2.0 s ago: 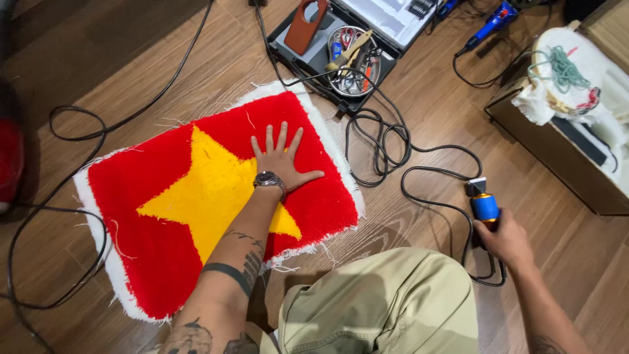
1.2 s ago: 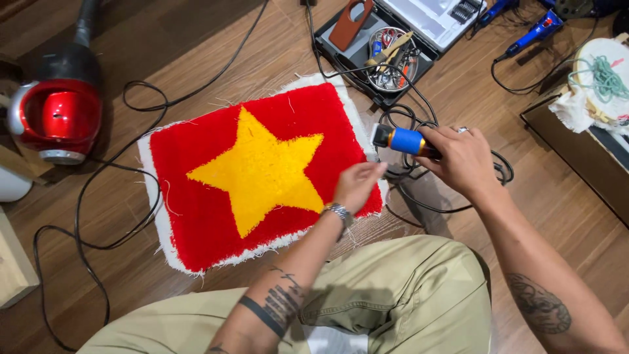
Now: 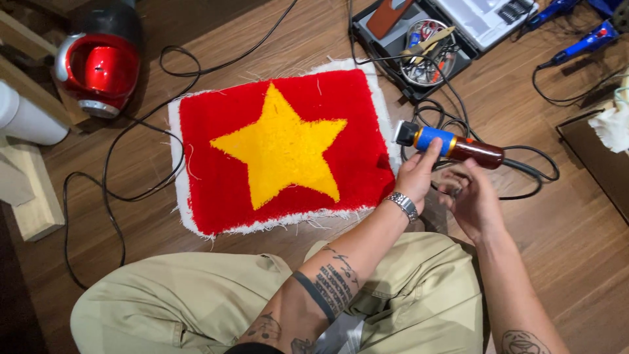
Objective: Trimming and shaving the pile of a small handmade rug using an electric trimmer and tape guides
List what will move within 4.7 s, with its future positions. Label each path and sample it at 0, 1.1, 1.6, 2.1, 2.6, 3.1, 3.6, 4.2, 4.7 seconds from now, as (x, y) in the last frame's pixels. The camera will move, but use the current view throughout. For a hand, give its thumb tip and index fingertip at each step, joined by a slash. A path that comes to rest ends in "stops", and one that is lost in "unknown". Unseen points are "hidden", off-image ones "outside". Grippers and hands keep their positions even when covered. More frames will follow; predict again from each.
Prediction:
blue and maroon electric trimmer: (449, 146) (430, 153) (420, 157) (412, 157) (408, 153) (403, 147) (415, 147) (404, 152) (392, 141)
left hand: (442, 140)/(439, 156) (349, 189)/(330, 149) (382, 174)/(365, 129) unknown
right hand: (444, 179)/(435, 180) (443, 133)/(430, 151) (413, 142)/(415, 158) (402, 142)/(408, 159) (397, 139)/(404, 154) (391, 132)/(398, 147) (408, 131)/(414, 146) (396, 140)/(403, 153) (385, 125)/(391, 140)

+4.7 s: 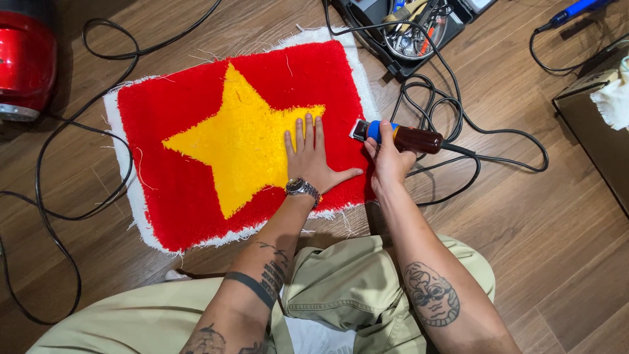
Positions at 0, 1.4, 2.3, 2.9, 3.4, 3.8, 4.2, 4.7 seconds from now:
blue and maroon electric trimmer: (396, 136) (370, 118) (398, 126) (392, 138) (380, 134) (373, 133) (367, 132) (359, 130)
right hand: (388, 117)/(393, 132) (354, 101)/(369, 115) (387, 110)/(399, 123) (376, 125)/(391, 136) (362, 123)/(377, 133) (355, 122)/(372, 131) (349, 121)/(365, 130) (339, 119)/(355, 130)

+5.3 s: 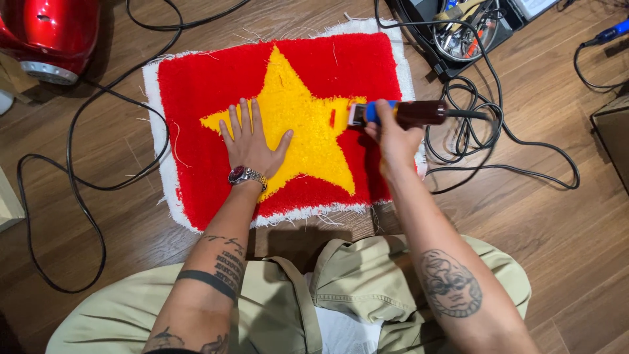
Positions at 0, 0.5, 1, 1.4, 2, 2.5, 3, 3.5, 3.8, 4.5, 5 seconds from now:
blue and maroon electric trimmer: (398, 113) (427, 141) (406, 134) (394, 133) (394, 134) (402, 145) (390, 143) (378, 141) (382, 140) (394, 139) (381, 135)
right hand: (382, 99)/(392, 113) (413, 128)/(422, 140) (389, 123)/(398, 133) (375, 121)/(387, 132) (379, 123)/(389, 132) (386, 135)/(396, 146) (371, 132)/(381, 142) (359, 131)/(369, 142) (366, 129)/(375, 139) (377, 126)/(390, 138) (362, 126)/(374, 135)

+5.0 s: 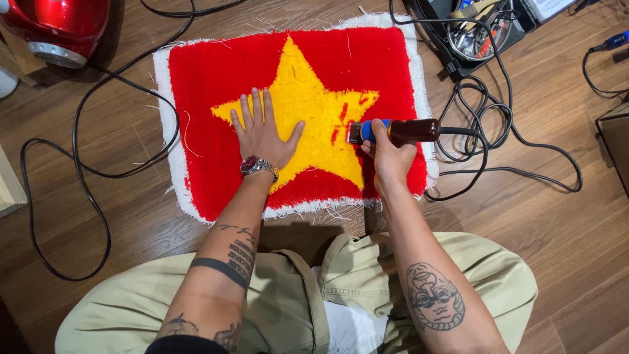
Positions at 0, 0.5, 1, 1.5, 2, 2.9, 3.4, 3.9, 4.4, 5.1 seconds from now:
blue and maroon electric trimmer: (393, 131) (441, 135) (479, 156) (477, 155) (468, 154) (452, 150) (453, 150) (435, 147) (417, 143) (463, 159)
red rug with yellow star: (296, 117) (296, 108) (296, 104) stops
right hand: (376, 121)/(386, 131) (427, 123)/(437, 134) (467, 143)/(480, 152) (464, 144)/(475, 152) (455, 144)/(465, 152) (438, 141)/(447, 149) (439, 141)/(449, 150) (420, 137)/(430, 147) (401, 135)/(411, 143) (449, 150)/(461, 157)

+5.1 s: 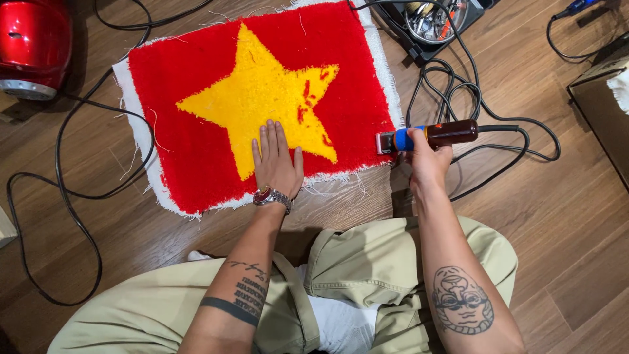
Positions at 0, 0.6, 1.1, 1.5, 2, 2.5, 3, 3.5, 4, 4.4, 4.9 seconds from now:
blue and maroon electric trimmer: (427, 137) (412, 140) (397, 142) (383, 145) (365, 149) (345, 152) (322, 156) (301, 159) (270, 164) (344, 148) (391, 151)
left hand: (297, 147)/(280, 125) (297, 147)/(280, 125) (295, 147)/(279, 124) (295, 147)/(279, 124) (293, 146)/(278, 124) (230, 128)/(216, 106) unknown
right hand: (411, 129)/(426, 135) (396, 133)/(409, 139) (382, 137)/(391, 143) (367, 140)/(377, 147) (348, 142)/(358, 149) (329, 146)/(340, 153) (304, 151)/(317, 155) (279, 156)/(292, 162) (249, 161)/(265, 165) (330, 137)/(340, 145) (380, 137)/(395, 148)

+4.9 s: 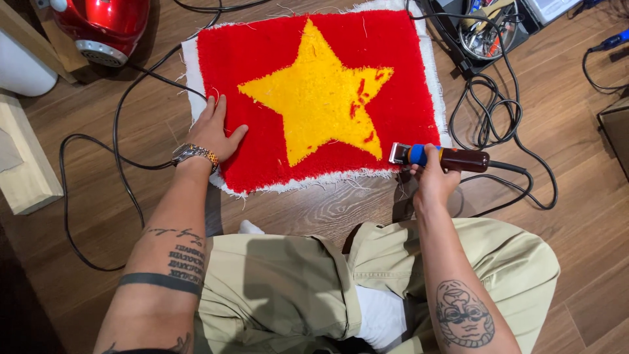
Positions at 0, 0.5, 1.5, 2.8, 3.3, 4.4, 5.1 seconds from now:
blue and maroon electric trimmer: (439, 157) (423, 154) (363, 142) (377, 132) (425, 125) (485, 185) (483, 150)
red rug with yellow star: (316, 96) (316, 96) (316, 96) (319, 90) (320, 93) (336, 183) (336, 183)
right hand: (431, 143)/(443, 155) (413, 142)/(424, 152) (349, 133)/(361, 142) (389, 113)/(382, 131) (442, 103)/(426, 125) (496, 173)/(467, 182) (492, 140)/(469, 145)

